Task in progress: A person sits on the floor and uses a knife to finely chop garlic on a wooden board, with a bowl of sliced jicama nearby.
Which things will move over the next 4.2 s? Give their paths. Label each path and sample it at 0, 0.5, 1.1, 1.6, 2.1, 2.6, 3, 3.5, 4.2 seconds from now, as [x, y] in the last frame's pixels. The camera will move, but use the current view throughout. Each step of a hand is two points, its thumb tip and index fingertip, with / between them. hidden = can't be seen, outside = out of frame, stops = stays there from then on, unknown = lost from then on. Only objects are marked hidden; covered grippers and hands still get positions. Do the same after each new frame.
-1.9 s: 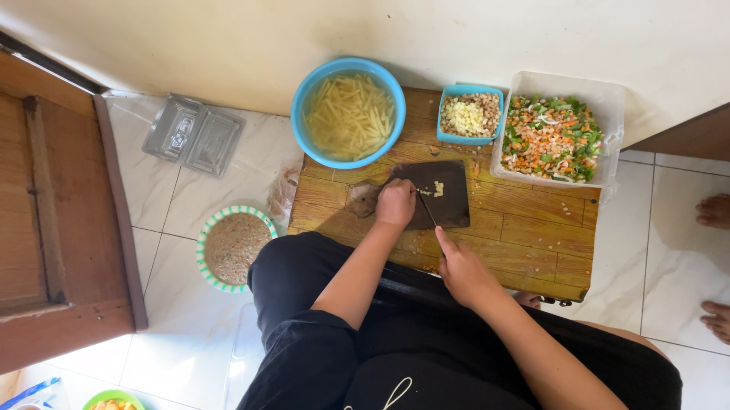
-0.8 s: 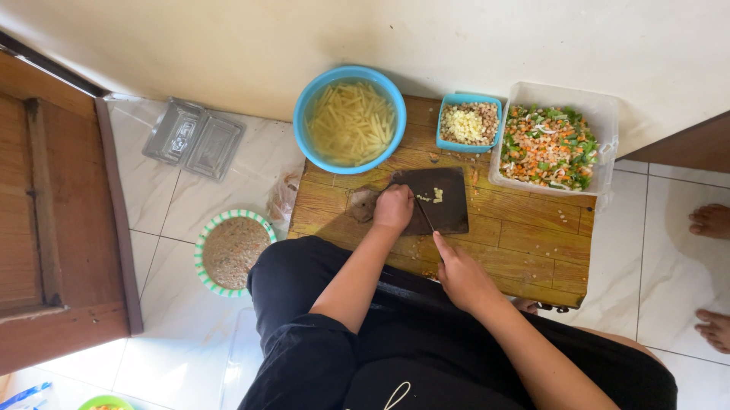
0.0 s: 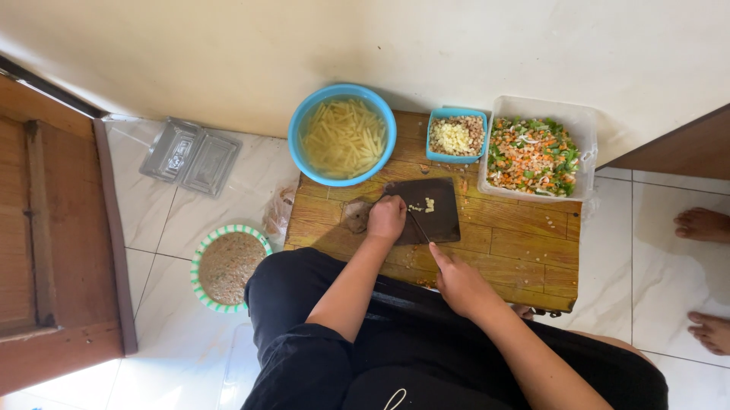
black-handled kitchen knife: [423, 232] [430, 230] [448, 228] [448, 230] [458, 229] [478, 217] [690, 230] [650, 225] [492, 210]
pale yellow vegetable strip: hidden hidden hidden hidden [345, 153] [371, 165] hidden hidden [409, 219]
left hand: [402, 212]/[400, 212] [408, 217]/[402, 217] [350, 163]/[352, 153] [350, 162]/[351, 157] [352, 159]/[346, 152] [372, 169]/[373, 165] [395, 221]/[400, 217] [398, 224]/[405, 219] [402, 224]/[404, 220]
right hand: [442, 276]/[433, 246] [442, 271]/[435, 241] [480, 254]/[475, 227] [477, 258]/[474, 235] [480, 258]/[478, 235] [481, 249]/[485, 213] [643, 246]/outside [591, 242]/[670, 225] [492, 239]/[503, 194]

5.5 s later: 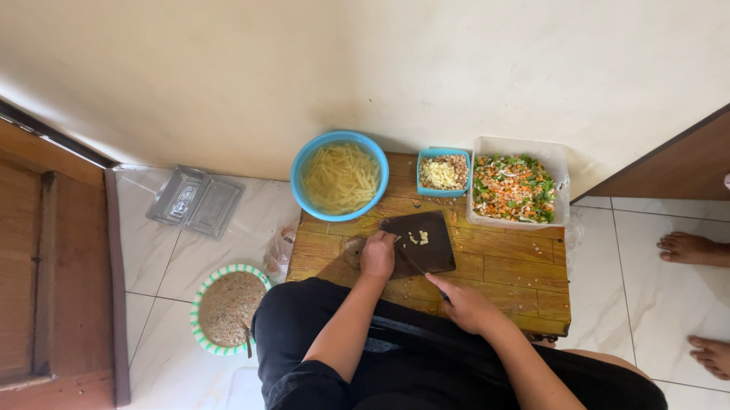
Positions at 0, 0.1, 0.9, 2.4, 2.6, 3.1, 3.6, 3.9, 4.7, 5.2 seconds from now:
black-handled kitchen knife: [416, 266] [426, 265] [423, 253] [420, 257] [414, 257] stops
right hand: [448, 303]/[430, 274] [454, 300]/[438, 272] [441, 292]/[430, 260] [436, 295]/[426, 264] [432, 295]/[421, 266] stops

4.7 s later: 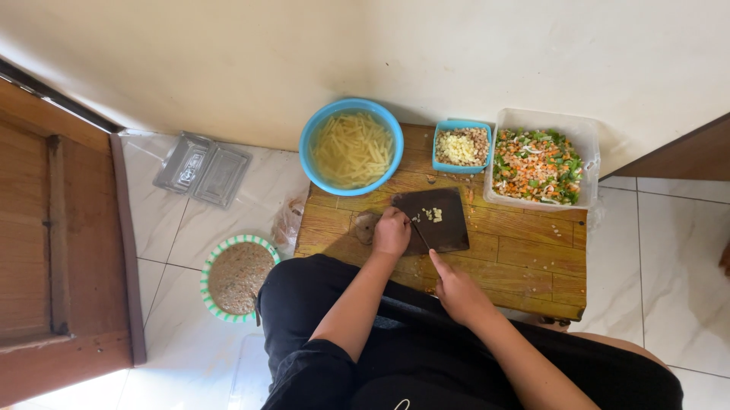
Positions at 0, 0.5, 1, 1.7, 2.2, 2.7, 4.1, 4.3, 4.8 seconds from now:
black-handled kitchen knife: [425, 243] [427, 245] [424, 245] [421, 243] [437, 238] [456, 231] [426, 246] [439, 239] [437, 240]
pale yellow vegetable strip: hidden hidden hidden hidden hidden hidden [354, 156] [409, 189] [419, 216]
left hand: [406, 224]/[405, 224] [406, 224]/[404, 224] [405, 226]/[404, 227] [403, 224]/[403, 224] [406, 222]/[408, 215] [395, 185]/[407, 167] [356, 162]/[353, 156] [408, 191]/[404, 191] [411, 225]/[415, 217]
right hand: [441, 283]/[431, 251] [444, 287]/[435, 255] [439, 287]/[429, 253] [437, 282]/[428, 251] [452, 279]/[445, 247] [466, 271]/[460, 236] [447, 284]/[436, 255] [456, 279]/[448, 250] [453, 280]/[442, 247]

